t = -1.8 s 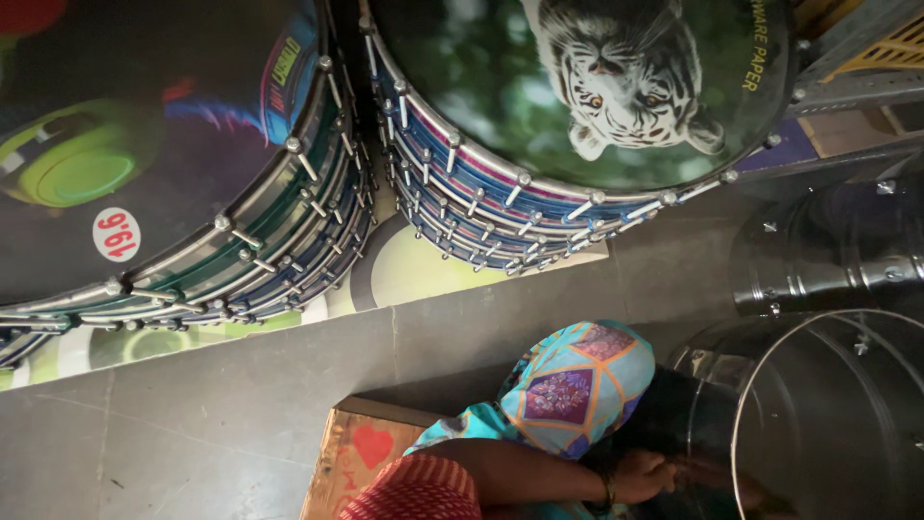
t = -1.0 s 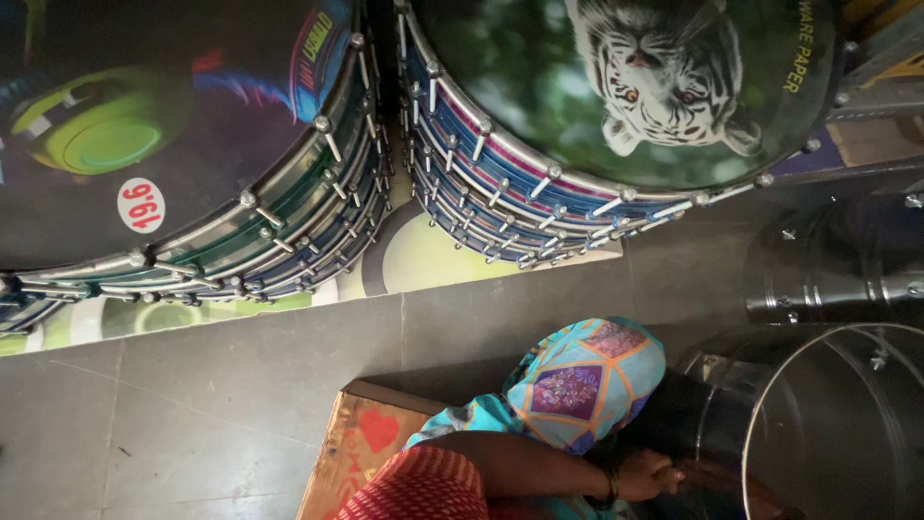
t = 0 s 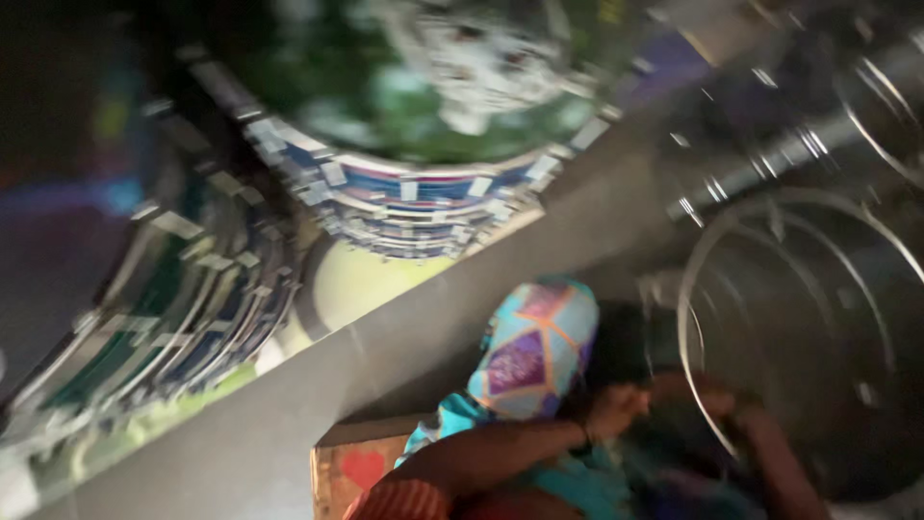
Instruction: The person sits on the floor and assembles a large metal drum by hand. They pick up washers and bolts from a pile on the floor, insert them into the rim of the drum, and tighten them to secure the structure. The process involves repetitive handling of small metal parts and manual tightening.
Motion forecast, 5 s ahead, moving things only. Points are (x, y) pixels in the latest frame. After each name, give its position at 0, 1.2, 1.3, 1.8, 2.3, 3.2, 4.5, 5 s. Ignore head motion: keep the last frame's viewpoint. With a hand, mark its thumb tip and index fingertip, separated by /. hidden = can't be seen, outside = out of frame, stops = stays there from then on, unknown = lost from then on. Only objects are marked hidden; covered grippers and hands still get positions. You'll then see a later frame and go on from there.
large steel drum shell: (794, 347) (794, 347) (794, 347) (794, 347) (873, 382) (846, 410) (765, 315) (765, 315)
left hand: (655, 394)/(646, 408) (654, 407)/(649, 420) (655, 405)/(650, 417) (650, 407)/(639, 422) (631, 399)/(627, 420) (641, 443)/(621, 446) (615, 450)/(596, 445) (595, 433)/(575, 433)
right hand: (658, 377)/(641, 381) (664, 404)/(657, 403) (664, 405)/(655, 402) (660, 411)/(658, 411) (670, 330)/(703, 319) (823, 455)/(820, 464) outside outside

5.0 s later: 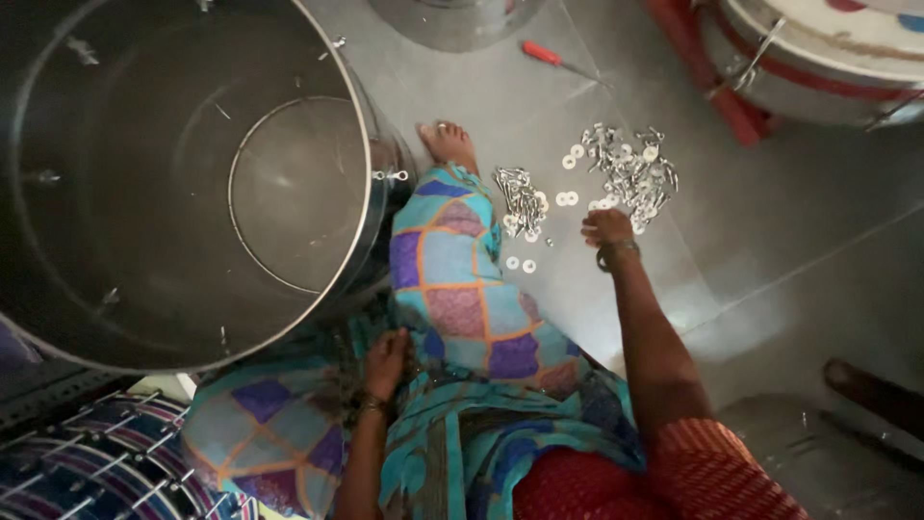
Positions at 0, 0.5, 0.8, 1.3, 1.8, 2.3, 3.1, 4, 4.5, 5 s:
flat metal washer: (572, 198) (572, 198) (572, 198) (572, 198) (572, 198) (572, 198) (572, 197) (503, 235) (400, 314) (402, 312)
flat metal washer: (562, 199) (562, 199) (562, 199) (562, 199) (562, 199) (562, 199) hidden (508, 262) (451, 300) (412, 325)
left hand: (403, 332)/(408, 345) (404, 351)/(407, 347) (409, 355)/(399, 345) (415, 368)/(401, 347) (413, 360)/(401, 341) (412, 357)/(400, 338) (410, 364)/(401, 357) (418, 318)/(419, 317) (409, 311)/(423, 297) (404, 312)/(407, 299)
right hand: (588, 215)/(583, 213) (547, 247)/(546, 254) (559, 252)/(561, 258) (525, 243)/(541, 241) (524, 238)/(537, 237) (572, 247)/(565, 250) (563, 205)/(573, 197) (519, 228)/(511, 231) (418, 315)/(407, 314) (425, 318)/(417, 312)

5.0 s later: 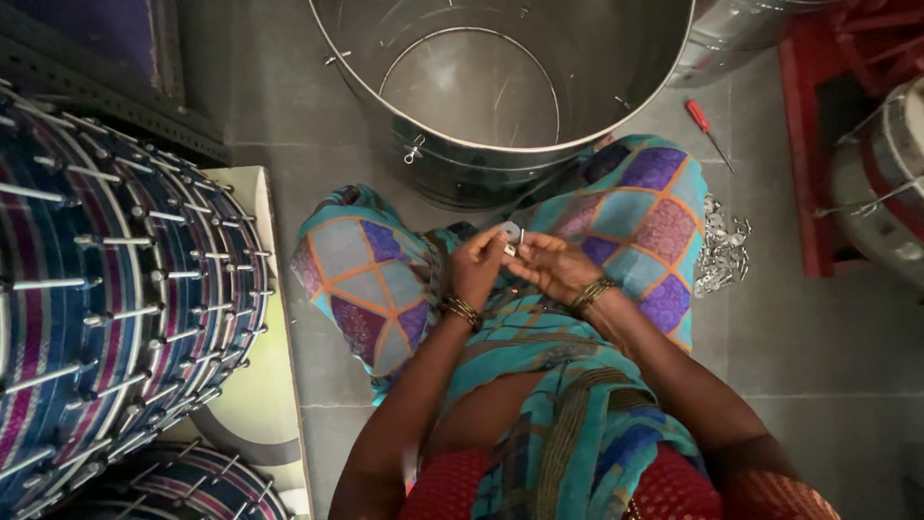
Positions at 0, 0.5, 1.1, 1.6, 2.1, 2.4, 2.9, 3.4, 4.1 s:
steel eye bolt: (527, 256) (526, 257) (516, 255) (519, 242) (523, 238) (522, 216) (525, 184) (515, 181) (510, 184)
flat metal washer: (510, 250) hidden hidden hidden hidden hidden hidden (524, 205) (553, 161)
left hand: (504, 236)/(505, 226) (496, 235)/(499, 229) (498, 239)/(498, 233) (505, 242)/(503, 232) (511, 241)/(518, 230) (512, 238)/(522, 218) (500, 217)/(496, 205) (494, 211)/(503, 201) (514, 199)/(520, 201)
right hand: (525, 248)/(514, 241) (534, 246)/(512, 252) (528, 257)/(521, 252) (531, 246)/(532, 246) (535, 239)/(536, 238) (537, 229)/(534, 228) (535, 198)/(532, 197) (538, 177)/(519, 187) (569, 168)/(556, 163)

